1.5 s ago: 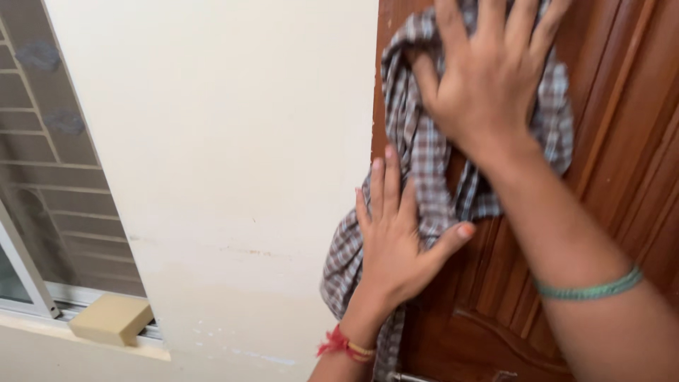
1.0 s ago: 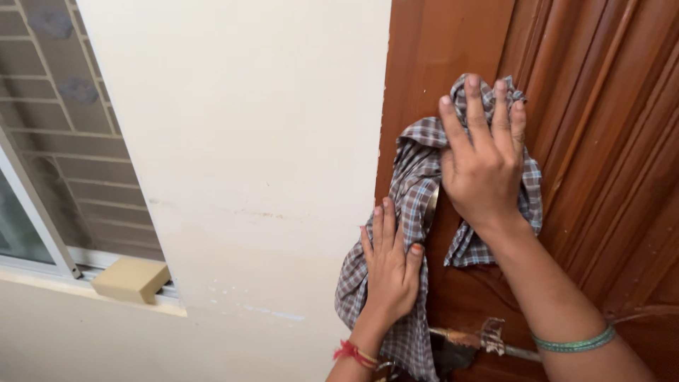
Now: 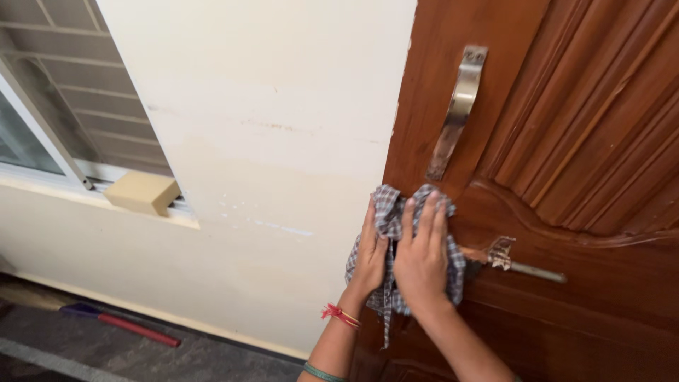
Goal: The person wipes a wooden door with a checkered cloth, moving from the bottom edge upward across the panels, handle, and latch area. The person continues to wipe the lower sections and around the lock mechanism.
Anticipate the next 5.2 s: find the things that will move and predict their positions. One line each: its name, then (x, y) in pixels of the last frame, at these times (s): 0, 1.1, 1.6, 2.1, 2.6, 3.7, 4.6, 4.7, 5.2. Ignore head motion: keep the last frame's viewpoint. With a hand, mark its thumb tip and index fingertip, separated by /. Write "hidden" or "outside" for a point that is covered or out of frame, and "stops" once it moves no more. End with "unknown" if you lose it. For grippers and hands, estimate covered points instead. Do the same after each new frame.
checkered cloth: (395, 239) (398, 284) (398, 289) (434, 307) (482, 306) outside (595, 344) (577, 337) (475, 316)
left hand: (384, 230)/(375, 201) (381, 300)/(378, 282) (373, 293)/(373, 276) (443, 340)/(438, 317) (480, 331)/(481, 317) outside (519, 333)/(526, 324) (504, 327)/(512, 316) (426, 317)/(418, 299)
right hand: (409, 234)/(411, 199) (414, 288)/(402, 259) (433, 306)/(416, 285) (465, 309)/(477, 287) (514, 318)/(522, 300) outside (663, 372)/outside (644, 363)/(669, 351) (521, 329)/(530, 316)

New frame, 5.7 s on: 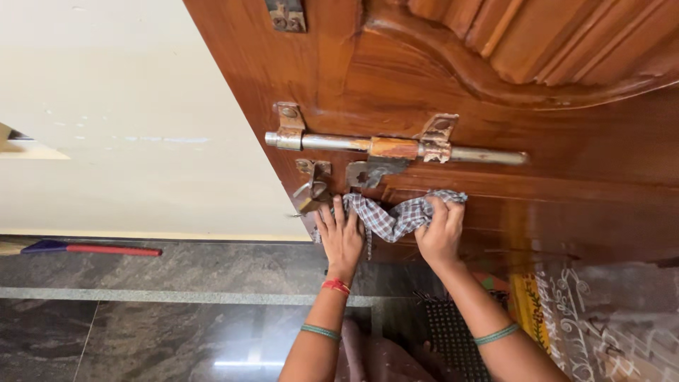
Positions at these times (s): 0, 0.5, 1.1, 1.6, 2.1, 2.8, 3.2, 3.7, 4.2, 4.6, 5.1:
checkered cloth: (393, 221) (403, 226) (438, 203) (533, 193) (650, 212) (548, 246) (509, 245) (453, 238) (384, 236) (394, 241) (502, 251)
left hand: (358, 220)/(351, 209) (347, 236)/(351, 217) (419, 210)/(407, 189) (534, 216)/(526, 197) (598, 232)/(612, 213) (499, 250)/(533, 242) (461, 256)/(486, 242) (426, 255)/(417, 239) (368, 247)/(345, 226) (367, 239)/(345, 229) (475, 241)/(435, 235)
right hand: (427, 222)/(430, 199) (444, 238)/(446, 215) (488, 219)/(525, 183) (610, 197)/(660, 189) outside (628, 268)/(677, 250) (592, 257)/(619, 243) (507, 251)/(536, 236) (413, 249)/(445, 232) (423, 242)/(434, 228) (539, 246)/(551, 234)

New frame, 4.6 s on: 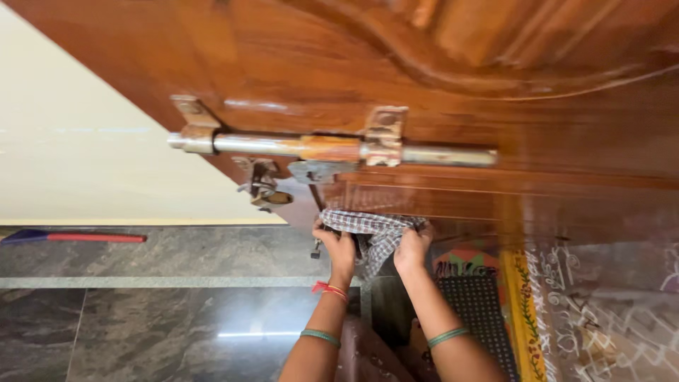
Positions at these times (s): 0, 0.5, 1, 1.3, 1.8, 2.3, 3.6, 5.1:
checkered cloth: (373, 228) (487, 236) (566, 242) (586, 235) (668, 225) outside (520, 182) outside
left hand: (346, 226)/(322, 217) (459, 227)/(417, 221) (529, 233)/(479, 221) (526, 228)/(484, 216) (563, 214)/(566, 221) (634, 218)/(668, 200) (445, 189)/(444, 169) outside
right hand: (405, 228)/(417, 213) (526, 230)/(539, 216) (611, 236)/(620, 220) (647, 237)/(675, 222) outside outside (565, 198)/(629, 186) outside

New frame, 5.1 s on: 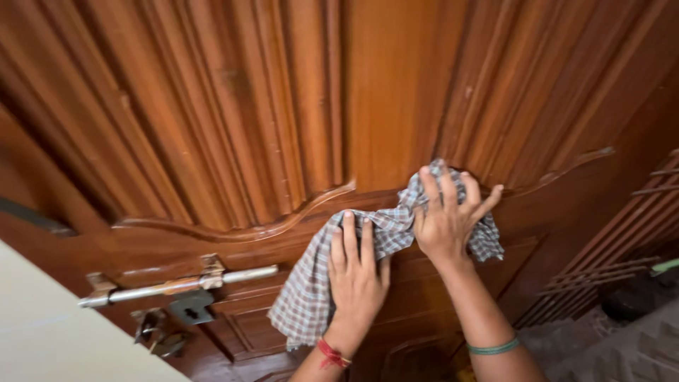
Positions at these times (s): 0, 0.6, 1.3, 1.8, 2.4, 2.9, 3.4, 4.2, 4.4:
checkered cloth: (380, 228) (440, 237) (482, 223) (467, 220) (591, 42) (579, 64) (515, 184) (376, 245) (349, 211)
left hand: (386, 253)/(367, 221) (432, 251)/(440, 220) (471, 244)/(481, 220) (454, 245)/(474, 222) (624, 59)/outside (608, 89)/(651, 5) (522, 201)/(543, 161) (350, 256)/(337, 230) (326, 225)/(303, 204)
right hand: (417, 201)/(426, 172) (507, 213)/(516, 194) (550, 181)/(593, 158) (546, 190)/(608, 170) outside outside (597, 151)/(675, 129) (397, 233)/(404, 199) (359, 192)/(357, 150)

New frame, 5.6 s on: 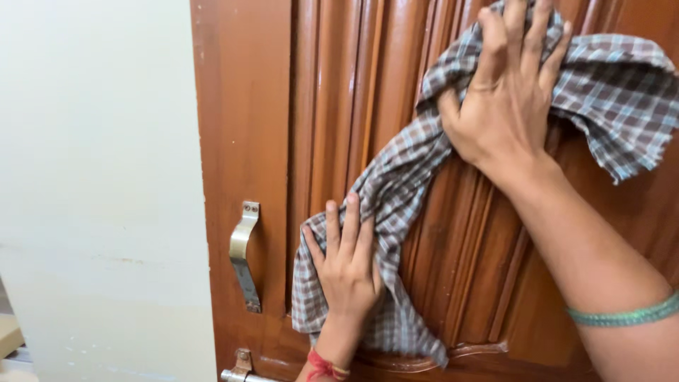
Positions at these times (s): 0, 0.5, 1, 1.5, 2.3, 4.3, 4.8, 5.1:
checkered cloth: (419, 164) (366, 266) (334, 200) (336, 242) (269, 224) (239, 231) (240, 344) outside
left hand: (377, 244)/(370, 218) (359, 317)/(333, 285) (362, 310)/(330, 274) (355, 329)/(328, 286) (244, 282)/(230, 252) (234, 274)/(234, 242) outside/(256, 363) outside
right hand: (450, 86)/(486, 14) (348, 248)/(333, 180) (304, 151)/(288, 128) (303, 197)/(322, 124) (292, 188)/(274, 134) unknown

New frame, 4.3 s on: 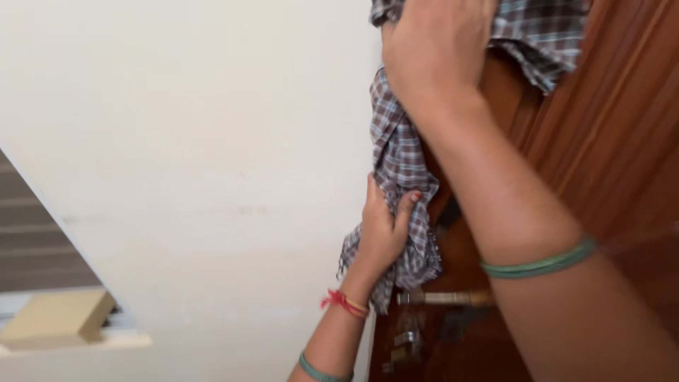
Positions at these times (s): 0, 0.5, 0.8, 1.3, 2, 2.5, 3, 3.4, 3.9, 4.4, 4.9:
checkered cloth: (403, 149) (383, 256) (388, 287) (382, 307) (392, 307) (387, 311) (379, 354) (398, 378) (398, 365) (402, 374) outside
left hand: (416, 193)/(392, 162) (380, 286)/(383, 269) (374, 304)/(374, 287) (345, 330)/(352, 301) (377, 308)/(361, 278) (374, 313)/(363, 284) (369, 352)/(360, 330) (361, 375)/(350, 352) (399, 365)/(388, 340) (384, 373)/(385, 348) (390, 377)/(386, 360)

